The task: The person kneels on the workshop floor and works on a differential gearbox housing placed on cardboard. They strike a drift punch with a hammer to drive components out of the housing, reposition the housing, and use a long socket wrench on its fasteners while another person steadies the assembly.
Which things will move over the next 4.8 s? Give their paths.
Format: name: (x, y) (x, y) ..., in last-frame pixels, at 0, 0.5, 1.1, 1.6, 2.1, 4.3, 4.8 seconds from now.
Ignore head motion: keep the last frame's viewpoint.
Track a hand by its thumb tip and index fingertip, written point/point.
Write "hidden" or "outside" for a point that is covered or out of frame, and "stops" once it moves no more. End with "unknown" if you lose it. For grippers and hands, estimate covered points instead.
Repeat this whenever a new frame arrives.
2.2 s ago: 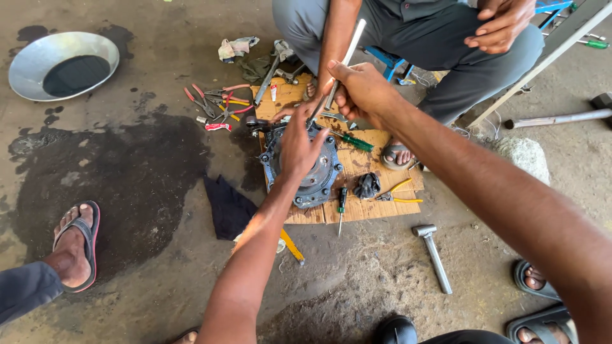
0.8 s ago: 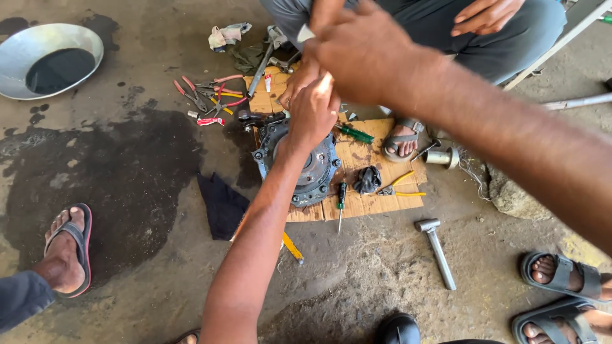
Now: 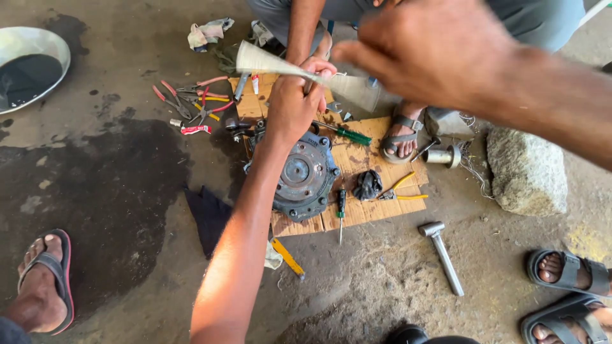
T-handle socket wrench: (311, 76) (327, 101) (303, 95) (310, 86) (331, 79) (255, 101) (261, 109)
differential gearbox housing: (295, 172) (295, 172) (295, 172) (295, 172) (295, 172) (264, 178) (262, 176)
left hand: (327, 75)/(327, 44) (351, 91)/(346, 77) (339, 84)/(335, 67) (329, 82)/(334, 79) (332, 78)/(331, 86) (216, 125)/(215, 119) (225, 156)/(224, 162)
right hand: (349, 66)/(387, 67) (360, 72)/(344, 49) (351, 78)/(341, 54) (337, 95)/(353, 64) (348, 78)/(338, 64) (227, 40)/(245, 38) (236, 60)/(243, 43)

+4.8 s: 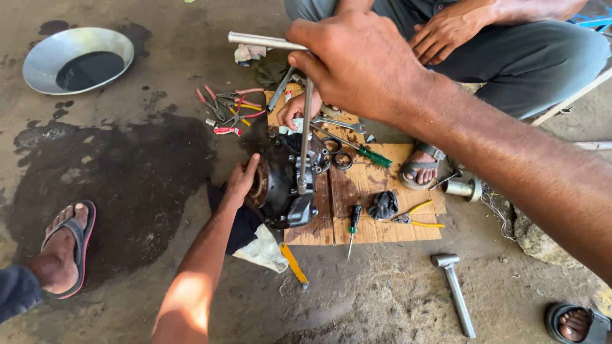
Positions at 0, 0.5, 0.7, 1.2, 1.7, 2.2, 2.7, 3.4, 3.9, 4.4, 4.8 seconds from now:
T-handle socket wrench: (308, 105) (345, 100) (349, 100) (368, 107) (405, 111) (419, 79) (409, 98) (424, 69) (431, 82) (419, 89) (442, 96)
differential gearbox housing: (287, 180) (296, 182) (296, 184) (318, 174) (330, 168) (355, 174) stops
left hand: (256, 155)/(254, 162) (280, 161)/(263, 167) (280, 161)/(266, 170) (320, 152)/(297, 158) (328, 142)/(312, 151) (400, 110)/(396, 113) (394, 120)/(390, 117) (417, 88)/(416, 86) (428, 90)/(424, 91) (422, 93)/(422, 93) (431, 96)/(432, 95)
right hand: (294, 60)/(302, 46) (336, 59)/(338, 49) (342, 57)/(342, 44) (365, 69)/(366, 58) (402, 75)/(404, 56) (443, 40)/(446, 27) (437, 82)/(430, 71) (439, 90)/(457, 102) (460, 72)/(452, 60) (450, 81)/(455, 71) (452, 109)/(424, 85)

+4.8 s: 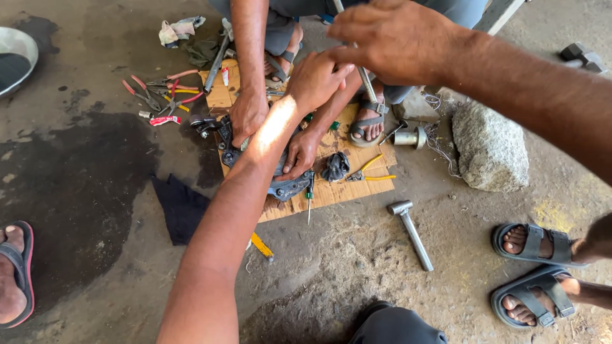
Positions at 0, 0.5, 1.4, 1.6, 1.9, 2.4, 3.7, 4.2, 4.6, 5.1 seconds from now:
T-handle socket wrench: (359, 63) (344, 62) (352, 60) (346, 59) (356, 80) (341, 80) (357, 128) (345, 128) (357, 123) (331, 128)
left hand: (352, 64)/(354, 63) (351, 65)/(346, 71) (353, 70)/(351, 71) (350, 70)/(346, 81) (343, 88)/(334, 100) (336, 88)/(336, 87) (346, 148)/(345, 138) (363, 132)/(361, 132) (352, 134)/(361, 130) (344, 141)/(346, 139)
right hand: (364, 75)/(331, 54) (368, 70)/(357, 53) (347, 37)/(353, 36) (355, 52)/(337, 35) (327, 78)/(341, 67) (360, 61)/(344, 52) (360, 138)/(358, 115) (356, 116)/(370, 110) (364, 121)/(375, 123) (370, 121)/(338, 106)

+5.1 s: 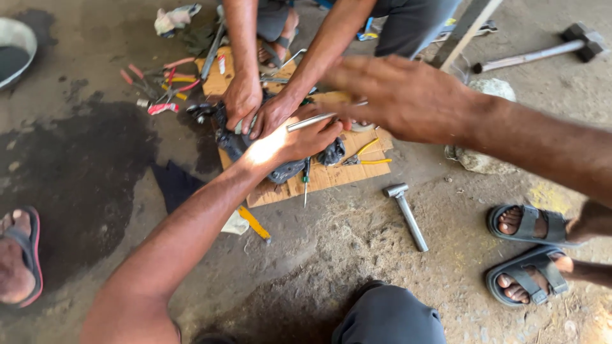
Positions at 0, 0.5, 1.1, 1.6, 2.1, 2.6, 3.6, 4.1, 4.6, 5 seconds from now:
T-handle socket wrench: (325, 116) (336, 114) (346, 116) (343, 122) (343, 111) (360, 134) (343, 88) (327, 52) (343, 53) (334, 48)
left hand: (339, 129)/(341, 127) (343, 123)/(343, 125) (352, 125)/(355, 120) (342, 130)/(340, 128) (348, 124)/(342, 127) (342, 135)/(330, 136) (342, 100)/(336, 97) (337, 64)/(339, 65) (345, 76)/(350, 72) (339, 77)/(342, 80)
right hand: (362, 108)/(330, 92) (346, 125)/(321, 95) (331, 121)/(342, 102) (348, 114)/(346, 98) (328, 96)/(327, 63) (337, 130)/(347, 118) (337, 78)/(343, 67) (352, 76)/(351, 62) (362, 47)/(368, 37) (365, 77)/(323, 76)

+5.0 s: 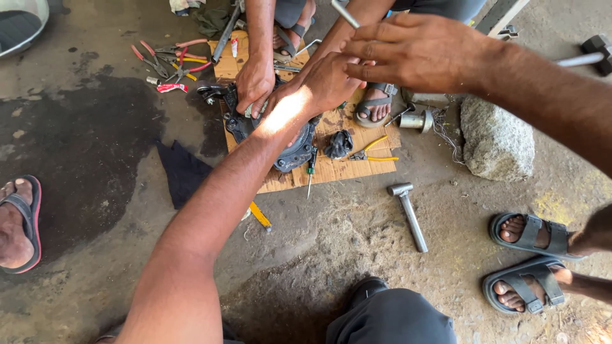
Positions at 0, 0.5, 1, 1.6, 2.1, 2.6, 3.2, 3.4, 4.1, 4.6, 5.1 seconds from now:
T-handle socket wrench: (363, 38) (381, 60) (373, 65) (376, 66) (377, 76) (340, 119) (267, 131) (264, 133) (279, 79) (282, 82) (282, 93)
left hand: (364, 70)/(366, 73) (375, 76)/(375, 78) (371, 80)/(374, 80) (365, 88)/(368, 86) (363, 97)/(357, 92) (342, 132)/(341, 122) (286, 142)/(284, 138) (283, 140)/(284, 136) (284, 113)/(286, 102) (283, 101)/(284, 101) (284, 105)/(285, 103)

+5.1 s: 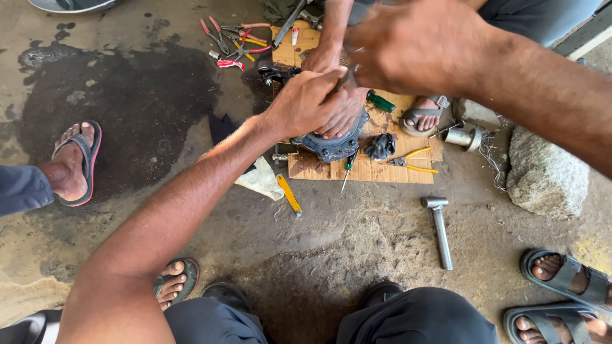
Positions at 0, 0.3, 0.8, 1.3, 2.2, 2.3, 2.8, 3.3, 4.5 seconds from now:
T-handle socket wrench: (346, 76) (341, 70) (343, 73) (320, 61) (331, 90) (332, 89) (328, 97) (320, 83) (333, 83)
left hand: (343, 90)/(344, 89) (345, 93)/(346, 86) (342, 88)/(345, 86) (344, 89)/(344, 85) (346, 95)/(347, 97) (349, 97)/(352, 95) (356, 119)/(361, 96) (351, 121)/(352, 109) (339, 66)/(335, 69)
right hand: (367, 76)/(342, 55) (358, 60)/(344, 45) (369, 75)/(334, 51) (363, 90)/(326, 85) (363, 78)/(389, 66) (357, 87)/(368, 62) (329, 116)/(349, 115) (318, 94)/(327, 118) (349, 79)/(325, 69)

